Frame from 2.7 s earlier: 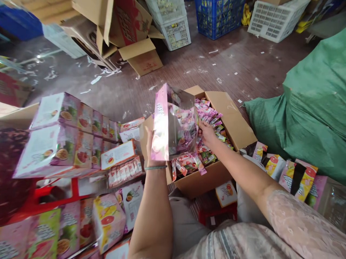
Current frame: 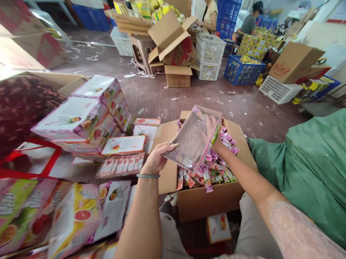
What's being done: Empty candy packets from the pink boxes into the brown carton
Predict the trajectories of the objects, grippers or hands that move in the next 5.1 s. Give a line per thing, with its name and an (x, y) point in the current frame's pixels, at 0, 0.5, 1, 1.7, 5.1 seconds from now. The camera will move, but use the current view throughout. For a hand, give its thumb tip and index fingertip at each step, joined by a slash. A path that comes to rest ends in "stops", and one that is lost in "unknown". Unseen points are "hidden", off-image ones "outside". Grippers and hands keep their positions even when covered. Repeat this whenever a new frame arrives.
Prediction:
pink and purple candy box with clear tray: (195, 138) (198, 141) (187, 136) (161, 129) hidden
pink and yellow grapefruit candy box: (76, 218) (76, 218) (76, 218) (76, 218) (162, 167)
left hand: (177, 147)/(177, 147) (176, 146)/(180, 134) (165, 144)/(168, 133) (146, 141)/(147, 138) (155, 176)/(151, 155)

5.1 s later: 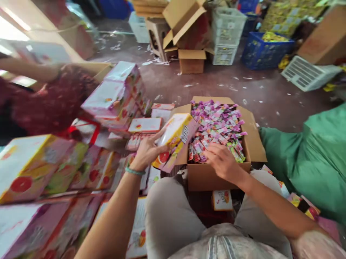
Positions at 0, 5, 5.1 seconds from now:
pink and yellow grapefruit candy box: (175, 141) (169, 111) (170, 110)
left hand: (169, 146)/(166, 131) (162, 120)/(161, 119) (164, 120)/(163, 119)
right hand: (211, 159)/(202, 153) (208, 111)/(212, 114) (206, 106)/(208, 106)

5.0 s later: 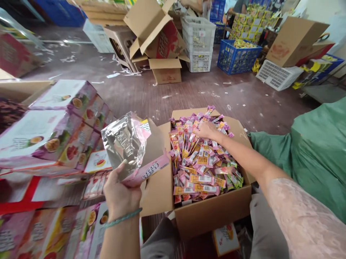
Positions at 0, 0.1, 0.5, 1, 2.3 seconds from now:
pink and yellow grapefruit candy box: (134, 149) (137, 147) (148, 142) hidden hidden
left hand: (127, 163)/(124, 163) (130, 163)/(126, 163) (140, 158)/(139, 154) unknown
right hand: (192, 131)/(197, 133) (189, 124)/(191, 123) (196, 125)/(198, 119) (199, 125)/(199, 118) (214, 183)/(211, 175)

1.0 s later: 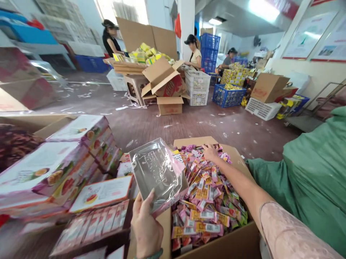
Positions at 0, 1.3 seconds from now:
right hand: (201, 154)/(200, 147) (218, 220)/(214, 210)

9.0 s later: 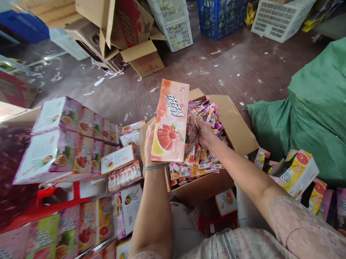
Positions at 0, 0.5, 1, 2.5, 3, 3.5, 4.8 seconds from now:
peach-pink strawberry candy box: (173, 121) (175, 121) (169, 123) (159, 132) (163, 130) (117, 119) hidden
left hand: (157, 124)/(161, 124) (144, 126)/(161, 123) (156, 133)/(148, 128) (137, 142)/(138, 135) (147, 140)/(142, 133) (100, 148)/(91, 144) unknown
right hand: (193, 116)/(194, 119) (198, 120)/(198, 121) (192, 123)/(195, 123) unknown

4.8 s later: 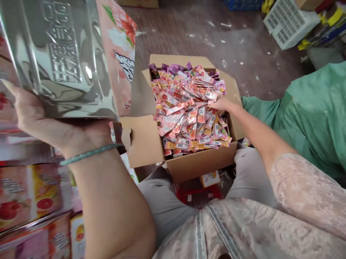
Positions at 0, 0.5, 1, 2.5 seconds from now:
peach-pink strawberry candy box: hidden hidden (90, 61) outside

